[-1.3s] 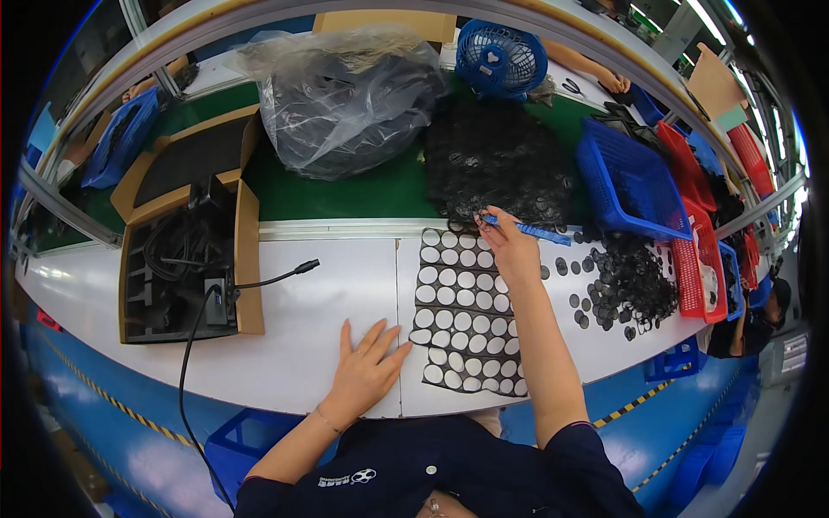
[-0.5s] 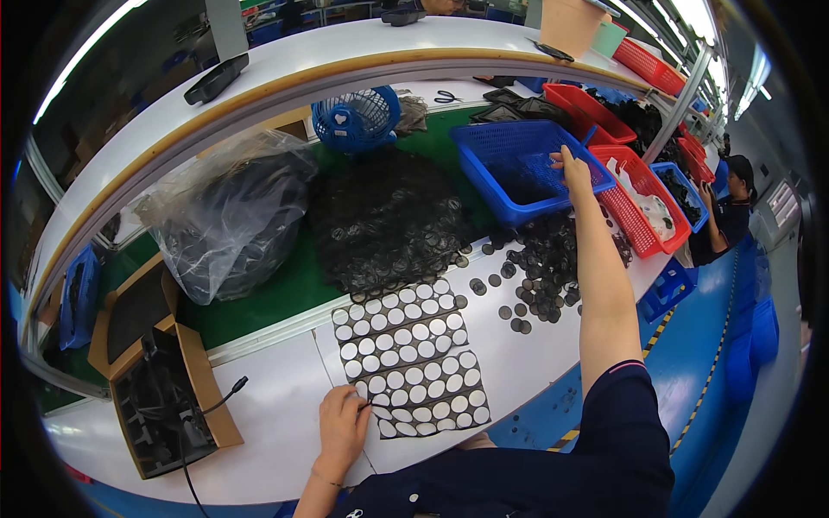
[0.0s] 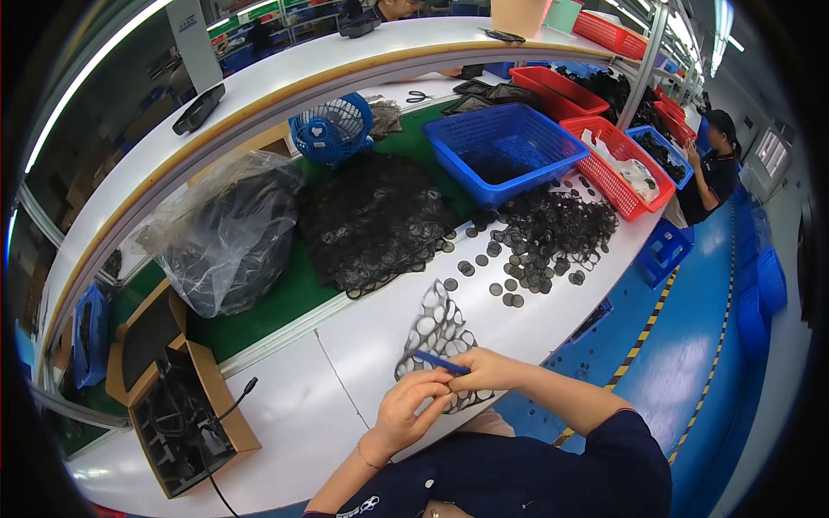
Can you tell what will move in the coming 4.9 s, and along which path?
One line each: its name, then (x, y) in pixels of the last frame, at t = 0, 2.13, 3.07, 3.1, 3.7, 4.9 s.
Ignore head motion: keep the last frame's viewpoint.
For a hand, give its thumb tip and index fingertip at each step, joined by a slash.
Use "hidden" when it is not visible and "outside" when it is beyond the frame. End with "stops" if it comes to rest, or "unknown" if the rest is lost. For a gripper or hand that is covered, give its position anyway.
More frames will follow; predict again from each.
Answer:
blue tweezers: (440, 363) (333, 348) (330, 350) (333, 350) (353, 350) (355, 234)
left hand: (440, 394)/(441, 385) (317, 333)/(337, 324) (313, 335)/(333, 326) (315, 334)/(335, 325) (340, 333)/(361, 317) (332, 265)/(329, 262)
right hand: (446, 382)/(435, 368) (551, 193)/(549, 193) (540, 201)/(538, 197) (546, 201)/(543, 196) (412, 322)/(407, 297) (346, 253)/(349, 254)

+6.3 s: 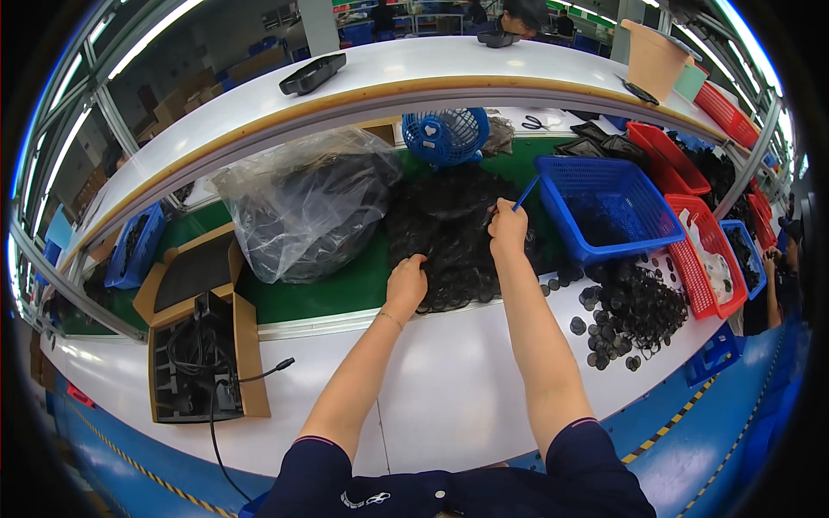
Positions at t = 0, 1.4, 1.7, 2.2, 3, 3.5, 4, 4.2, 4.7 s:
blue tweezers: (525, 194) (636, 271) (582, 325) (709, 312) (649, 285) (523, 448) (505, 343) (502, 355) (513, 365)
mesh sheet of black-ringed discs: (460, 256) (586, 339) (532, 361) (539, 368) (470, 309) (443, 392) stops
left hand: (420, 271)/(423, 260) (485, 264)/(476, 237) (516, 365)/(516, 315) (469, 321)/(471, 311) (413, 304)/(420, 289) (425, 469)/(427, 463) (456, 326)/(457, 317) (460, 325)/(458, 322) (464, 329)/(460, 325)
right hand: (496, 197)/(491, 203) (611, 283)/(609, 284) (561, 336)/(563, 332) (661, 314)/(652, 305) (595, 296)/(592, 284) (531, 441)/(518, 429) (501, 363)/(513, 356) (504, 372)/(513, 368) (508, 380)/(516, 372)

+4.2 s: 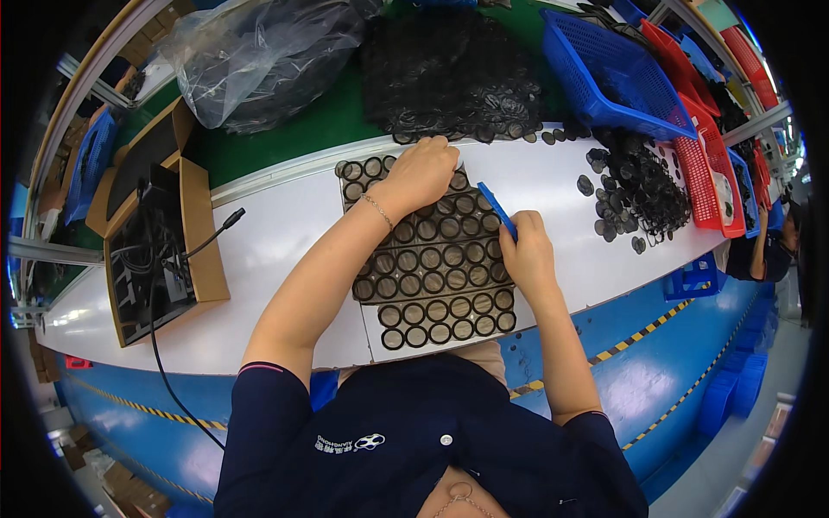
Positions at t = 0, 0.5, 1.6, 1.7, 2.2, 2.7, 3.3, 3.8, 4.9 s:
blue tweezers: (497, 211) (510, 223) (500, 323) (495, 323) (503, 322) (528, 278) (543, 256) (598, 201) (645, 193)
mesh sheet of black-ringed discs: (431, 253) (430, 254) (445, 238) (445, 239) stops
left hand: (449, 171)/(446, 168) (454, 175)/(449, 171) (416, 341)/(418, 325) (414, 335)/(417, 324) (427, 357)/(424, 345) (351, 168)/(346, 163) (329, 145)/(326, 143) (456, 244)/(454, 227) (387, 217)/(389, 187)
right hand: (499, 231)/(510, 228) (505, 240)/(514, 232) (509, 330)/(513, 308) (509, 329)/(511, 309) (517, 329)/(518, 315) (521, 286)/(518, 282) (526, 274)/(516, 272) (571, 218)/(570, 216) (635, 196)/(628, 197)

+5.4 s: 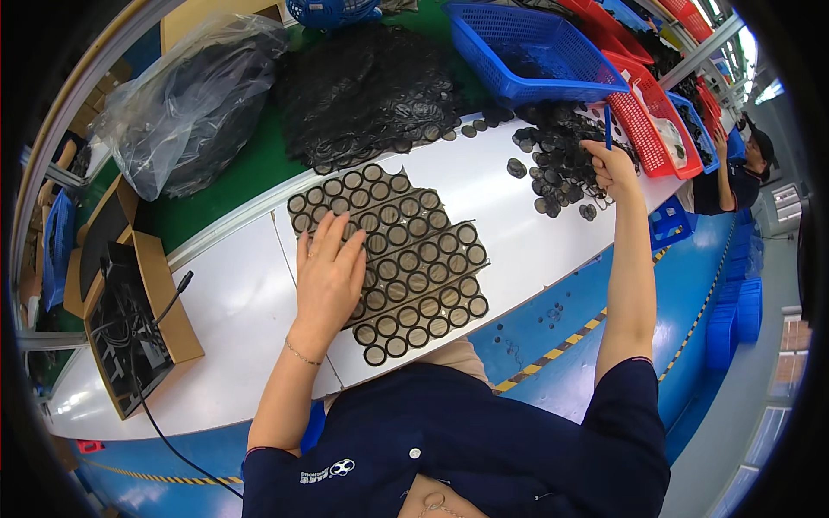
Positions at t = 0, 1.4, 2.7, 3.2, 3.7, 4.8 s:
blue tweezers: (607, 129) (520, 284) (617, 128) (515, 262) (514, 259) (591, 135)
black-ringed mesh disc: (475, 255) (475, 253) (582, 113) hidden hidden hidden
black-ringed mesh disc: (466, 234) (466, 234) (466, 234) (466, 234) (466, 232) (546, 126)
left hand: (357, 252)/(356, 230) (454, 297)/(464, 266) (442, 293)/(456, 263) (443, 300)/(448, 262) unknown
right hand: (587, 148)/(583, 147) (483, 268)/(480, 258) (581, 120)/(580, 115) (472, 245)/(470, 235) (473, 246)/(471, 239) (559, 124)/(555, 125)

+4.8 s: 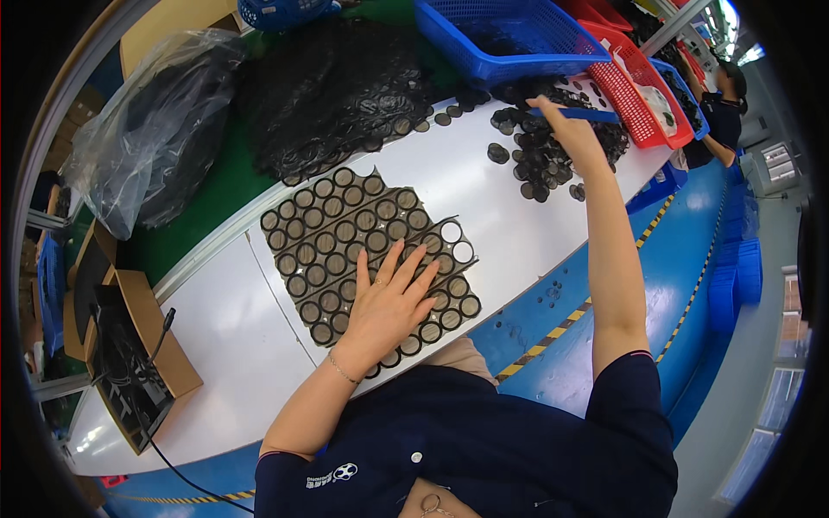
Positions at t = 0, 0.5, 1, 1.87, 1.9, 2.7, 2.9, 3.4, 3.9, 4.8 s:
blue tweezers: (579, 114) (590, 292) hidden hidden hidden (536, 283) (531, 282) (533, 250) (390, 186) (419, 165)
mesh sheet of black-ringed discs: (363, 268) (363, 268) (363, 268) (363, 268) (363, 268) (363, 268) (363, 268) (363, 268) (370, 266) (414, 235)
left hand: (434, 301)/(437, 265) (336, 310)/(329, 282) (295, 214)/(281, 194) (223, 263)/(224, 235) (245, 295)/(251, 269) (408, 394)/(399, 384) (401, 379)/(391, 372) (395, 392)/(388, 388) (462, 319)/(457, 314) (508, 287)/(506, 282)
right hand: (544, 104)/(539, 105) (584, 278)/(574, 278) (458, 349)/(458, 350) (538, 297)/(537, 306) (550, 298)/(548, 307) (517, 274)/(515, 268) (514, 274)/(511, 269) (513, 228)/(515, 224) (386, 180)/(392, 164) (419, 150)/(408, 144)

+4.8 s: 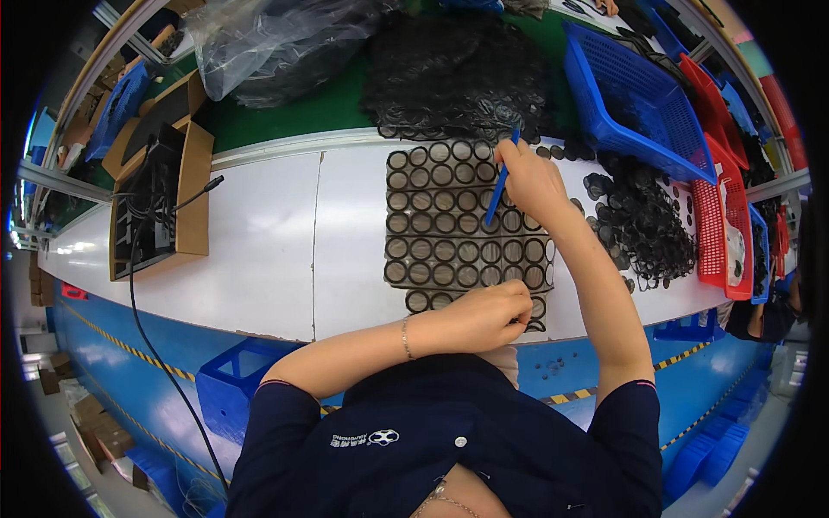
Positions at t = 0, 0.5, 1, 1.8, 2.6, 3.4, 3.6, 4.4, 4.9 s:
blue tweezers: (501, 181) (560, 235) (597, 330) (558, 369) (562, 366) (557, 370) (557, 372) (636, 307) (566, 340)
black-ringed mesh disc: (478, 328) (478, 328) (478, 328) (478, 328) (478, 328) (478, 328) (533, 324) (633, 265) hidden
left hand: (518, 328)/(518, 323) (479, 357)/(496, 339) (460, 334)/(476, 318) (489, 345)/(513, 334) (493, 346)/(512, 334) (488, 348)/(514, 337) (487, 348)/(513, 336) (490, 347)/(514, 336) (494, 345)/(513, 329)
right hand: (507, 168)/(501, 157) (552, 212)/(560, 212) (580, 296)/(570, 281) (525, 341)/(528, 333) (529, 338)/(530, 329) (527, 339)/(529, 331) (526, 340)/(528, 329) (623, 277)/(625, 268) (532, 316)/(531, 305)

